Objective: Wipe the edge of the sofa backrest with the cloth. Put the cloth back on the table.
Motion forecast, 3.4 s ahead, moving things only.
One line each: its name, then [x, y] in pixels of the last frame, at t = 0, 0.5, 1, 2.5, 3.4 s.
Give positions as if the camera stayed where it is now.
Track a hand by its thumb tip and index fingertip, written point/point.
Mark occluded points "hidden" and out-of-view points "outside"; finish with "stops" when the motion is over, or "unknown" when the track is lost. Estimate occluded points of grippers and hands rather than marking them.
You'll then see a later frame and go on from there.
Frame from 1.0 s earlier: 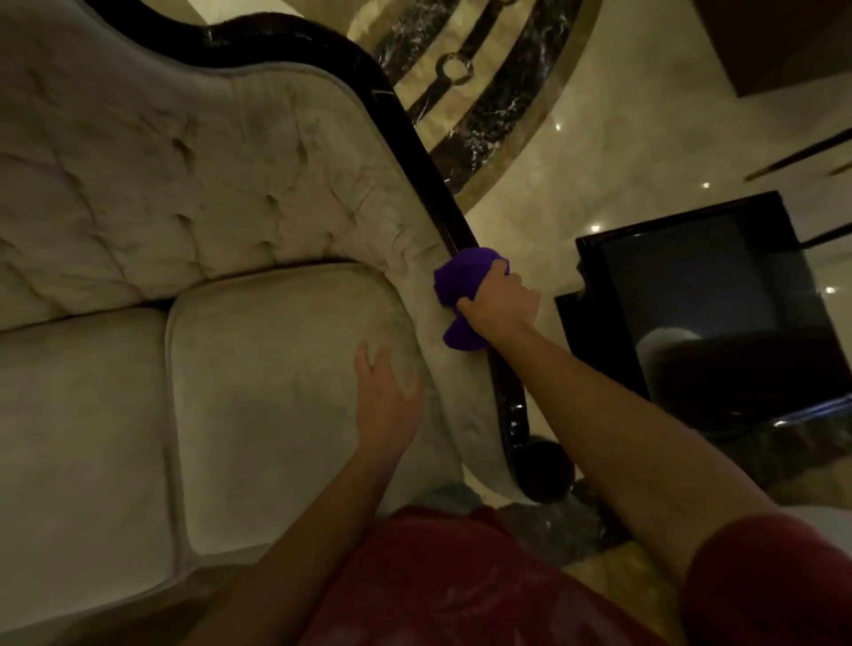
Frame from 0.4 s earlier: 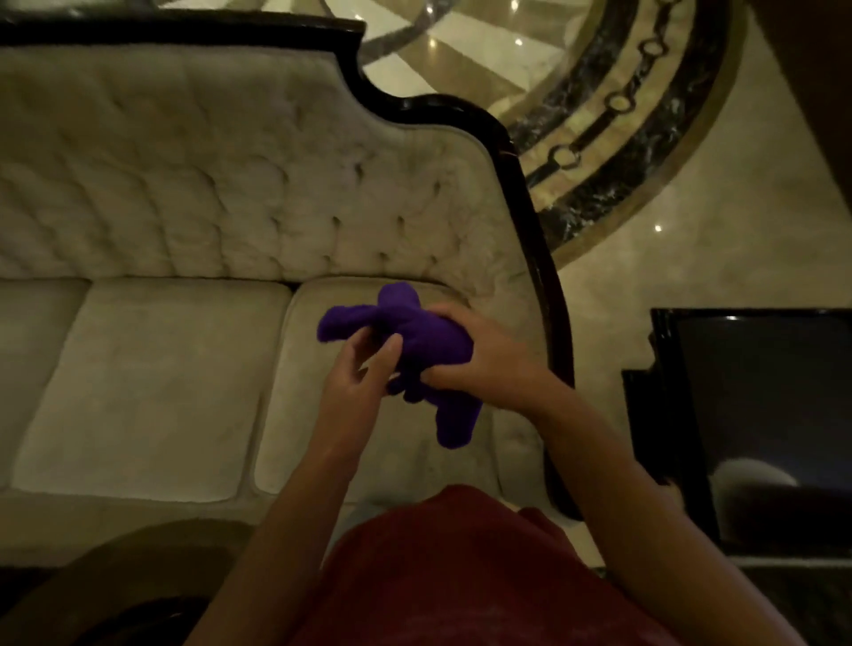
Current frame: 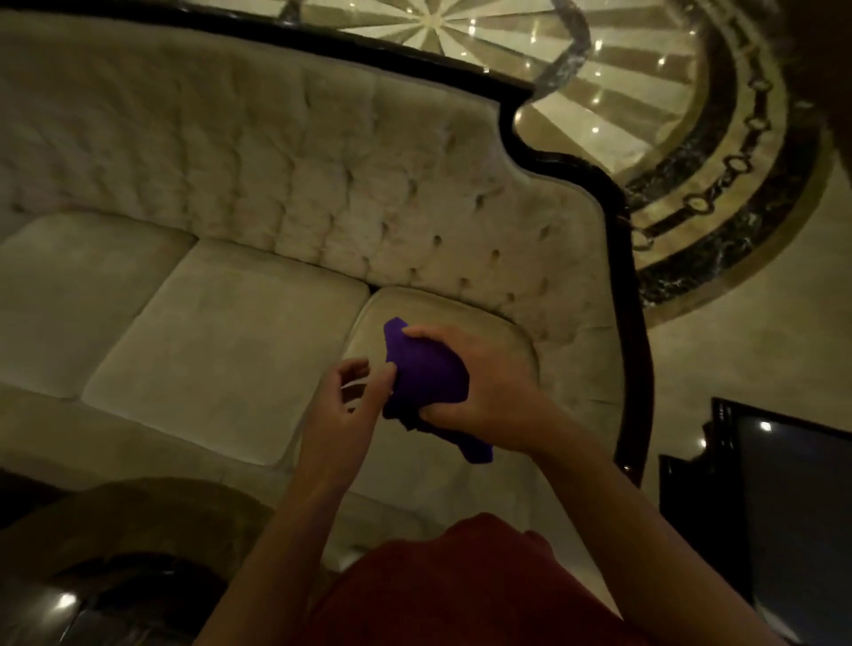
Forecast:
purple cloth: [426, 380] [57, 521] outside outside outside
left hand: [386, 368]/[375, 359] [16, 519]/[3, 502] outside outside outside
right hand: [418, 411]/[408, 328] [103, 552]/[50, 448] outside/[27, 455] outside outside

